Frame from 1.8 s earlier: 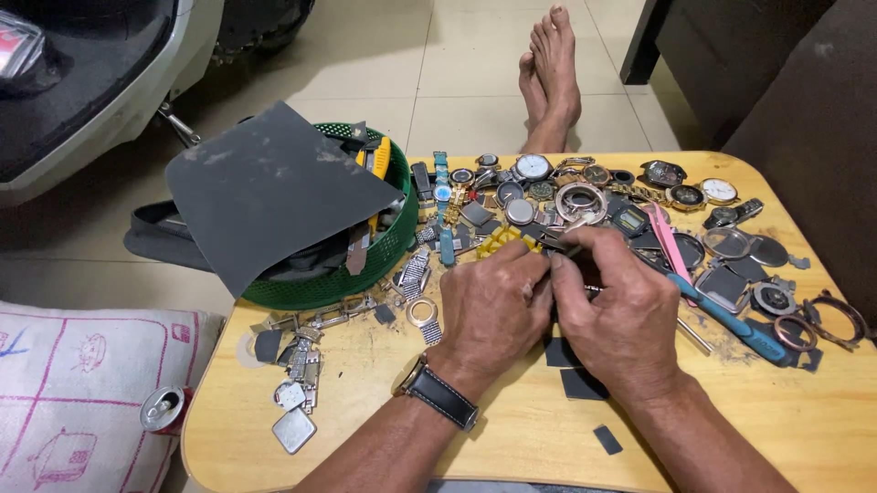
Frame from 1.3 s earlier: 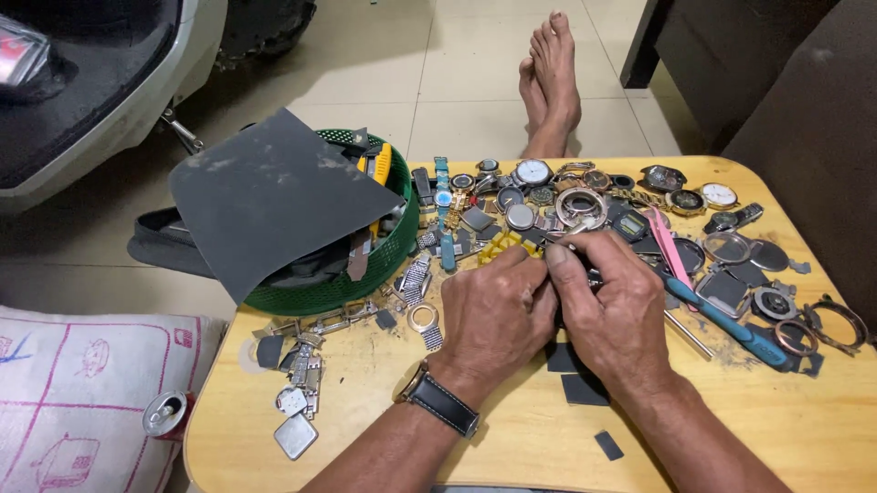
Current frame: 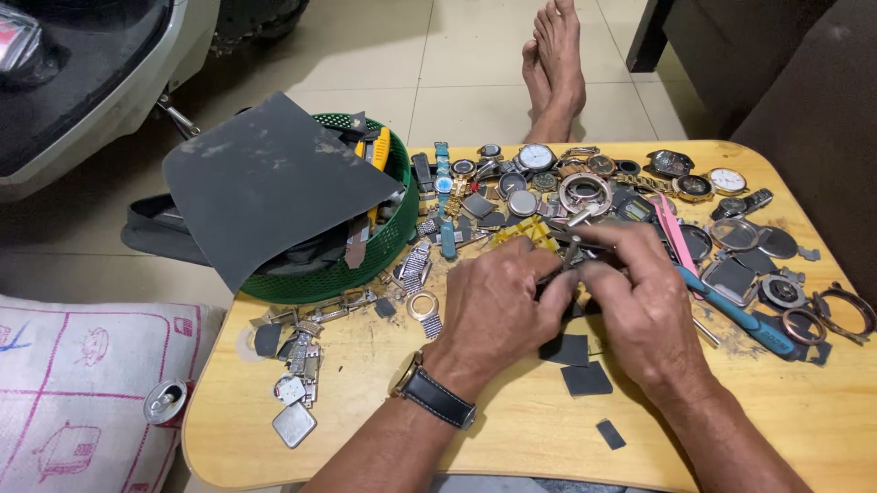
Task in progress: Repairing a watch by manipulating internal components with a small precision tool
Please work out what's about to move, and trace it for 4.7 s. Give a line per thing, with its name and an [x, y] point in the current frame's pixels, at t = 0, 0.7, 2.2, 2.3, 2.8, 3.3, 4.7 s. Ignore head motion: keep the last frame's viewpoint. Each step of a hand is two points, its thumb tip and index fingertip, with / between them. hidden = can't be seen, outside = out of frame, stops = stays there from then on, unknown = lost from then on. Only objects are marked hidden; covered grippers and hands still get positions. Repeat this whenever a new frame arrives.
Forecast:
left hand: [563, 277]/[554, 282] [553, 269]/[560, 264] [555, 280]/[553, 273] [556, 279]/[555, 272] [553, 277]/[555, 271] [556, 277]/[549, 281] [558, 272]/[553, 271]
right hand: [586, 276]/[579, 238] [571, 247]/[565, 240] [595, 240]/[596, 233] [595, 240]/[598, 234] [594, 236]/[595, 232] [584, 237]/[595, 241] [589, 227]/[597, 236]

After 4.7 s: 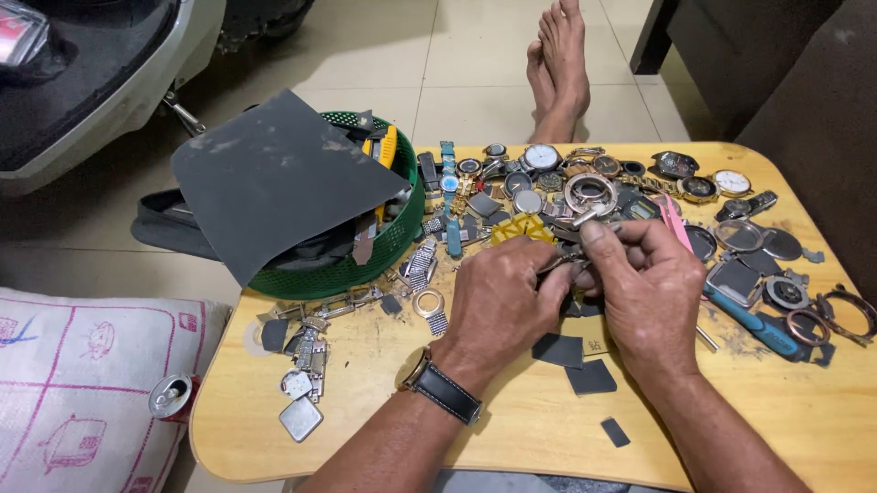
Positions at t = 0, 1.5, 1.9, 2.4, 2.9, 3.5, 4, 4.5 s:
metal link-band watch: [559, 263] [555, 260] [558, 262] [560, 260] [562, 258] [549, 253] [549, 254] [569, 294]
left hand: [562, 270]/[557, 269] [562, 265]/[562, 259] [560, 271]/[557, 269] [563, 273]/[549, 285] [554, 239]/[550, 248] [540, 224]/[541, 251] [540, 228]/[547, 251] [575, 296]/[577, 308]
right hand: [594, 226]/[601, 235] [607, 224]/[616, 225] [601, 230]/[615, 228] [574, 242]/[588, 239] [584, 257]/[565, 240] [550, 271]/[550, 257] [556, 270]/[551, 261] [575, 232]/[587, 238]

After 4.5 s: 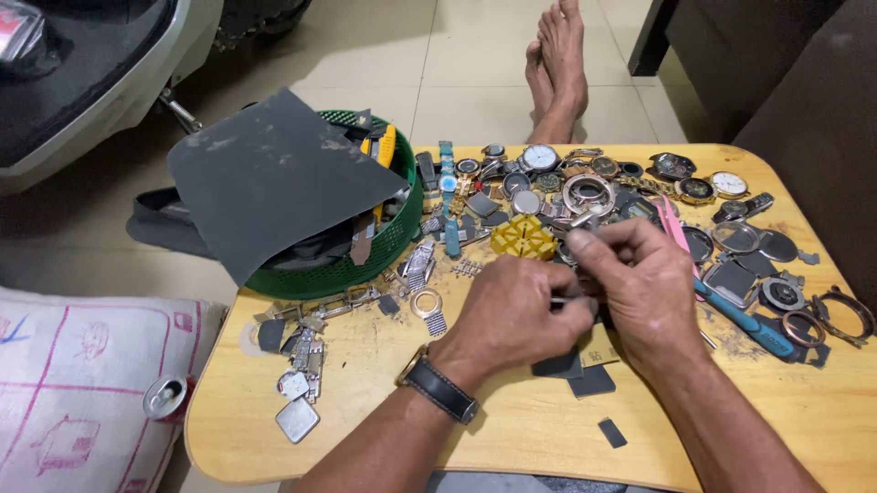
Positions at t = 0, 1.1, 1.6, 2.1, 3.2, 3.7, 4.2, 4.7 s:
metal link-band watch: [570, 294] [555, 278] [566, 258] [551, 253] [562, 267] stops
left hand: [576, 297]/[578, 309] [527, 244]/[557, 219] [567, 253]/[567, 245] [556, 261]/[541, 245] [561, 275]/[562, 266] [563, 271]/[562, 254] stops
right hand: [576, 233]/[587, 239] [563, 265]/[580, 259] [596, 226]/[607, 235] [594, 224]/[593, 224] [600, 228]/[607, 214] [608, 229]/[612, 210] [611, 228]/[622, 219] [605, 230]/[618, 222]

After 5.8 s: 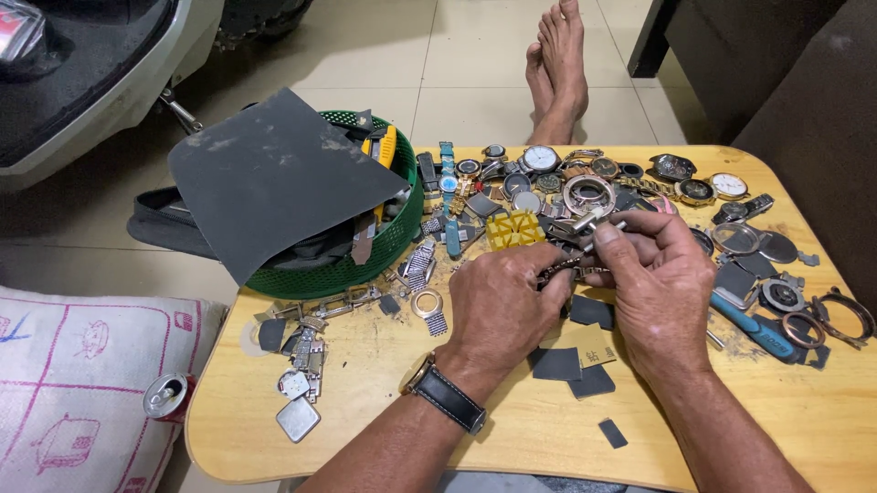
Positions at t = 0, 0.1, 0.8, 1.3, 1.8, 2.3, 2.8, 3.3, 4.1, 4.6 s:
left hand: [562, 276]/[564, 259] [562, 276]/[565, 258] [567, 272]/[563, 264] [559, 249]/[560, 243] [574, 272]/[578, 247] [562, 265]/[555, 275] [567, 274]/[563, 280] [568, 272]/[567, 269] [569, 274]/[564, 279] [566, 278]/[558, 285]
right hand: [609, 230]/[623, 221] [609, 230]/[625, 220] [609, 232]/[629, 221] [607, 236]/[616, 225] [624, 230]/[635, 221] [620, 228]/[631, 218] [603, 238]/[614, 223] [607, 236]/[621, 223] [591, 249]/[610, 235] [586, 249]/[607, 241]

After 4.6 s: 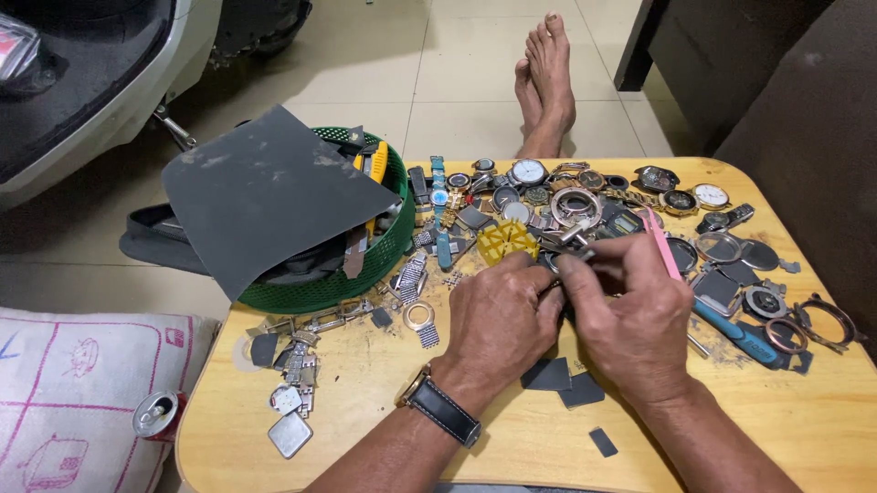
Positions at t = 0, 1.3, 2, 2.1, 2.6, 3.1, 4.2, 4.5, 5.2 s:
metal link-band watch: [551, 268] [551, 275] [556, 284] [558, 283] [560, 284] [555, 285] stops
small silver precision screwdriver: [578, 256] hidden [590, 252] [596, 253] [599, 255] [589, 258] [580, 263] [587, 260] [571, 259]
left hand: [554, 291]/[546, 298] [540, 256]/[536, 280] [549, 293]/[549, 294] [550, 291]/[551, 289] [550, 286]/[552, 283] [549, 293]/[554, 285] [549, 293]/[547, 292] stops
right hand: [572, 263]/[591, 255] [559, 294]/[566, 307] [581, 262]/[576, 250] [589, 255]/[588, 240] [596, 251]/[616, 231] [581, 261]/[601, 238] [575, 267]/[580, 238] [577, 266]/[582, 231] [563, 267]/[567, 228]

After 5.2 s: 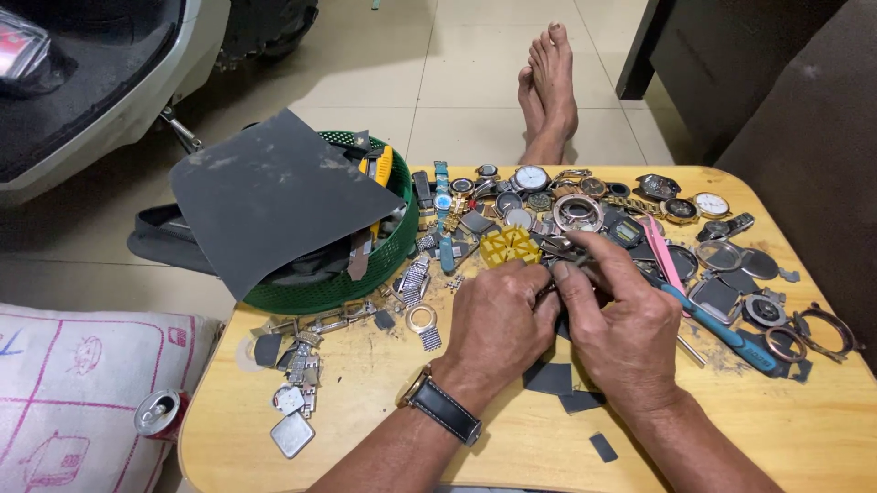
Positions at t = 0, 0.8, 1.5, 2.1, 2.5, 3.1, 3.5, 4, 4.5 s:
metal link-band watch: [551, 286] [557, 288] [554, 283] hidden hidden [549, 301] [573, 284] [559, 298] [566, 281]
small silver precision screwdriver: [573, 263] [588, 263] [584, 264] hidden hidden hidden [618, 251] [594, 289] [600, 267]
left hand: [550, 297]/[543, 299] [554, 297]/[546, 295] [551, 299]/[546, 296] [560, 266]/[546, 287] [532, 250]/[537, 275] [546, 296]/[540, 282] [557, 287]/[549, 271] [551, 273]/[540, 263] [554, 285]/[556, 265]
right hand: [564, 271]/[569, 232] [581, 266]/[581, 261] [565, 265]/[575, 277] [551, 300]/[550, 286] [548, 299]/[544, 285] [550, 317]/[535, 268] [626, 247]/[619, 251] [602, 282]/[591, 295] [608, 264]/[598, 268]

